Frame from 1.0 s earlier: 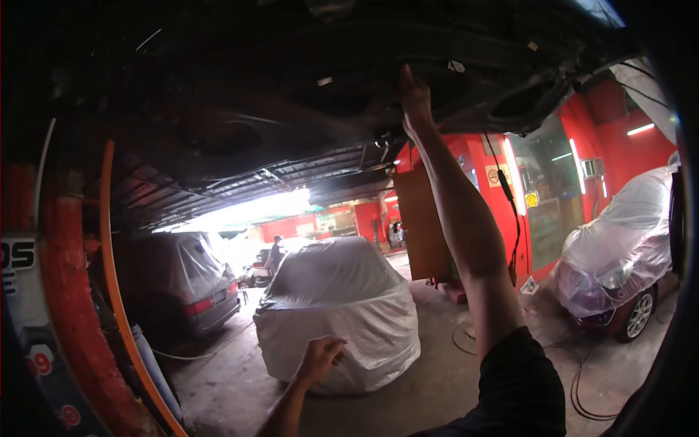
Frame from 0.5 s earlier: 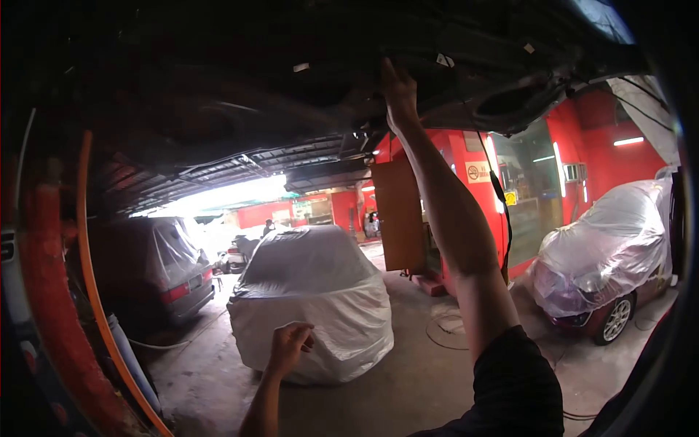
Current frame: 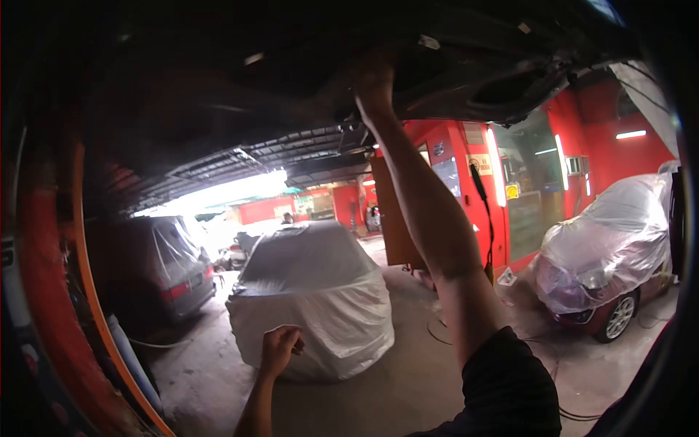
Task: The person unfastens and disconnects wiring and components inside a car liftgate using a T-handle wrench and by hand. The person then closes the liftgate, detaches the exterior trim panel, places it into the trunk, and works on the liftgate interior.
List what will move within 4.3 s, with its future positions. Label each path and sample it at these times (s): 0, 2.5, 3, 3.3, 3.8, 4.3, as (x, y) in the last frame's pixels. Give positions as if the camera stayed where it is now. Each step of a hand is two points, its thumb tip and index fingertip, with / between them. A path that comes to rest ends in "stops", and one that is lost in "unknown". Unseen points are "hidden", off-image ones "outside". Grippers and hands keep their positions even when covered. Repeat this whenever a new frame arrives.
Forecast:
dark gray car liftgate: (328, 71) hidden hidden hidden (469, 40) (409, 170)

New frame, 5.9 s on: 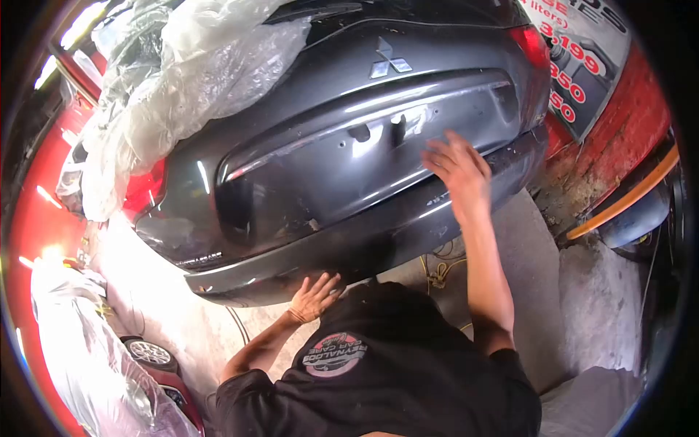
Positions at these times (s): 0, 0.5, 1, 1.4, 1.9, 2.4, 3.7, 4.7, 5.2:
gray and chrome trim panel: (366, 107) (337, 119) (342, 116) (324, 122) (339, 119) (341, 120) (383, 107) (333, 122) (326, 128)
left hand: (328, 298)/(339, 286) (287, 154)/(304, 145) (274, 141)/(304, 144) (218, 175)/(241, 170) (272, 127)/(294, 123) (276, 124)/(299, 131) (298, 128)/(319, 115) (265, 141)/(297, 129) (266, 151)/(298, 127)
right hand: (458, 139)/(444, 133) (402, 95)/(393, 92) (406, 93)/(396, 88) (398, 95)/(388, 91) (387, 94)/(382, 90) (382, 98)/(378, 91) (422, 117)/(422, 118) (384, 95)/(373, 92) (377, 107)/(374, 106)

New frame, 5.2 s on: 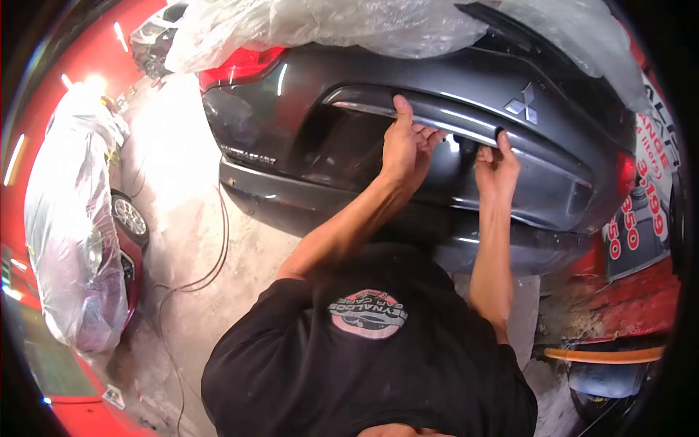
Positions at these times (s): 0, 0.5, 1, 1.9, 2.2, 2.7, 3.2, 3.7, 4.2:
dark gray car liftgate: (426, 153) (426, 153) (426, 153) (430, 166) (421, 161) (425, 161) (438, 140) (480, 143) (434, 146)
gray and chrome trim panel: (459, 118) (478, 139) (474, 177) (523, 283) (541, 359) (556, 370) hidden hidden outside
thin black cable with red connector: hidden hidden (506, 156) (553, 209) (559, 218) (571, 229) (614, 202) (576, 224) (482, 265)
left hand: (394, 99)/(431, 100) (382, 110)/(420, 129) (456, 169)/(463, 156) (300, 224)/(318, 226) (315, 230)/(326, 237) (333, 246)/(340, 247) (335, 238)/(344, 227) (340, 235)/(355, 235) (334, 243)/(351, 242)
right hand: (503, 132)/(499, 130) (518, 154)/(516, 146) (528, 198)/(529, 184) (574, 308)/(570, 300) (594, 363)/(602, 337) (602, 379)/(617, 349) unknown

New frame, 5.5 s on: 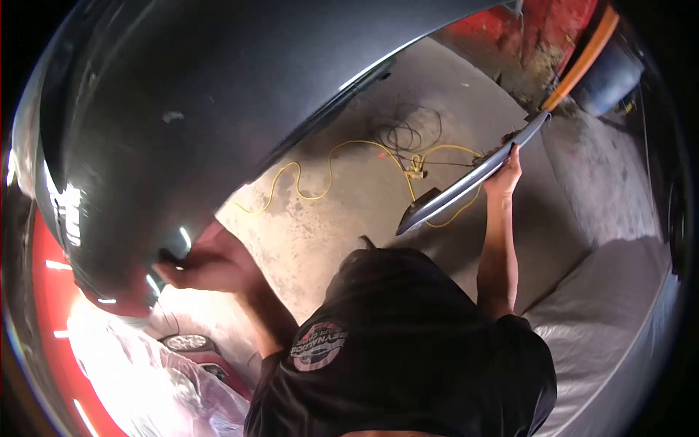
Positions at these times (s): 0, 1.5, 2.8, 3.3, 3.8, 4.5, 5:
gray and chrome trim panel: (475, 177) (149, 42) (201, 30) (192, 9) outside (214, 3) (214, 3)
thin black cable with red connector: (431, 163) (237, 54) hidden hidden hidden hidden hidden
left hand: (153, 260)/(141, 211) (152, 82)/(130, 58) (217, 38)/(224, 36) (223, 2)/outside outside outside outside
right hand: (517, 142)/(502, 136) (218, 6)/(221, 10) (251, 6)/(254, 8) (280, 32)/(280, 29) (362, 98)/(363, 92) (438, 5)/(458, 9) unknown

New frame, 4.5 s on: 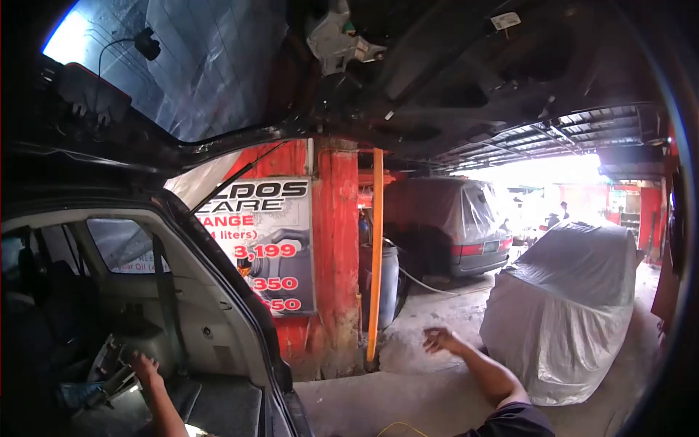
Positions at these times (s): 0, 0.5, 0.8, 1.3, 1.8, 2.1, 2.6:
dark gray car liftgate: (371, 71) (371, 71) (367, 77) (411, 64) (434, 59) (438, 61) (419, 53)
left hand: (140, 350)/(136, 348) (265, 311)/(270, 314) (325, 289)/(324, 290) (353, 230)/(352, 228) (402, 204)/(404, 196) (406, 184)/(408, 175) outside
right hand: (427, 334)/(424, 330) (561, 163)/(563, 148) (602, 100)/(591, 91) (602, 89)/(598, 85) unknown

